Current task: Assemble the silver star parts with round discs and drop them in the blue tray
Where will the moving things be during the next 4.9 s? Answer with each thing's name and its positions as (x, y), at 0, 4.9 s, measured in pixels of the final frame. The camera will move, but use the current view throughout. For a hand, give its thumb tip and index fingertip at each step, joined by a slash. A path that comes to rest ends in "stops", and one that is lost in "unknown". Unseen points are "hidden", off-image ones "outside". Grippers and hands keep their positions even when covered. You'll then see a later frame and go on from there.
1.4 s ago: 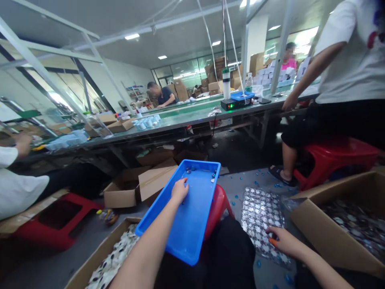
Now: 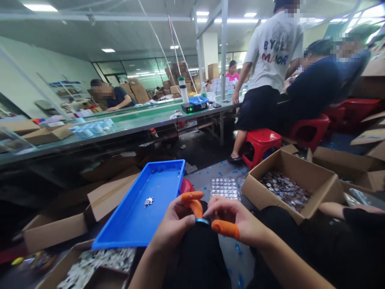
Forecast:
right hand: (212, 229)/(206, 220) (286, 160)/(289, 161)

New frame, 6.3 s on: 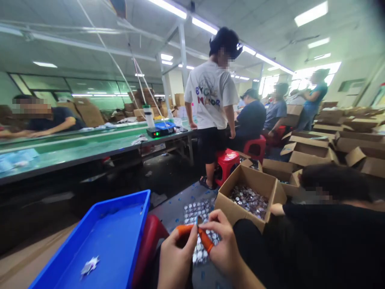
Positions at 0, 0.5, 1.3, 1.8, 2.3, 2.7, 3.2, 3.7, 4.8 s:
small round mirror disc: (199, 221) (196, 224) (198, 231) (199, 239) (202, 230) (197, 235) (204, 232) (178, 253) outside
blue protective film: hidden hidden hidden hidden (190, 244) (194, 257) outside hidden hidden
right hand: (200, 233)/(197, 231) (195, 232)/(194, 229) (200, 236)/(201, 237) (204, 242)/(203, 240) (210, 233)/(210, 234) (202, 239)/(204, 240) (206, 240)/(208, 237) (186, 255)/(188, 253) (87, 281)/(94, 256)

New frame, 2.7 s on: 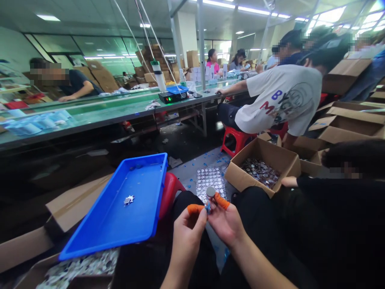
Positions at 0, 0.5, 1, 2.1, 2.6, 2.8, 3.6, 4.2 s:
small round mirror disc: (211, 192) (216, 191) (193, 203) (81, 277) (65, 274) (66, 263) (126, 248) (132, 252)
silver star part: (129, 200) (129, 200) (129, 200) (129, 200) (125, 202) (111, 225) (128, 249) (137, 250)
blue protective film: (208, 208) outside hidden hidden hidden hidden hidden hidden
left hand: (206, 211)/(207, 212) (170, 284)/outside unknown
right hand: (215, 196)/(216, 197) (219, 197)/(220, 195) (200, 205)/(202, 204) (128, 208)/(130, 194) (125, 209)/(121, 202) (109, 232)/(101, 218) (131, 268)/(116, 243) (138, 274)/(131, 239)

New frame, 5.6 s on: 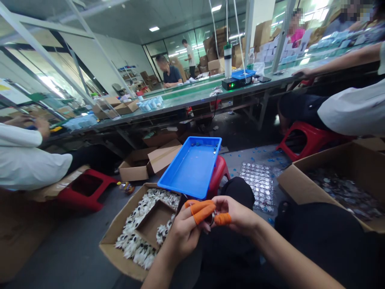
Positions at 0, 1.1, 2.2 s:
small round mirror disc: (214, 214) (212, 213) (235, 206)
silver star part: (214, 216) (212, 214) (235, 207)
left hand: (201, 220)/(212, 207) (203, 223)/(208, 211) (224, 214)/(223, 195)
right hand: (214, 225)/(210, 211) (215, 228)/(209, 208) (244, 213)/(228, 200)

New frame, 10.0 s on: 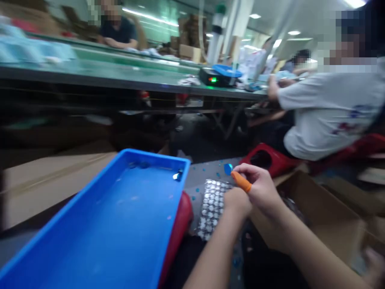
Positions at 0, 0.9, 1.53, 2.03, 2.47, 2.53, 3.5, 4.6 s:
small round disc with blue film: (229, 169) (269, 178) (266, 177) (265, 179) (264, 180) (265, 180) (262, 179) (262, 178)
right hand: (230, 179)/(231, 176) (270, 186)/(270, 184) (268, 184)/(266, 181) (266, 186)/(263, 183) (266, 188)/(263, 185) (266, 187)/(263, 184) (261, 183)/(260, 182) (262, 184)/(259, 180)

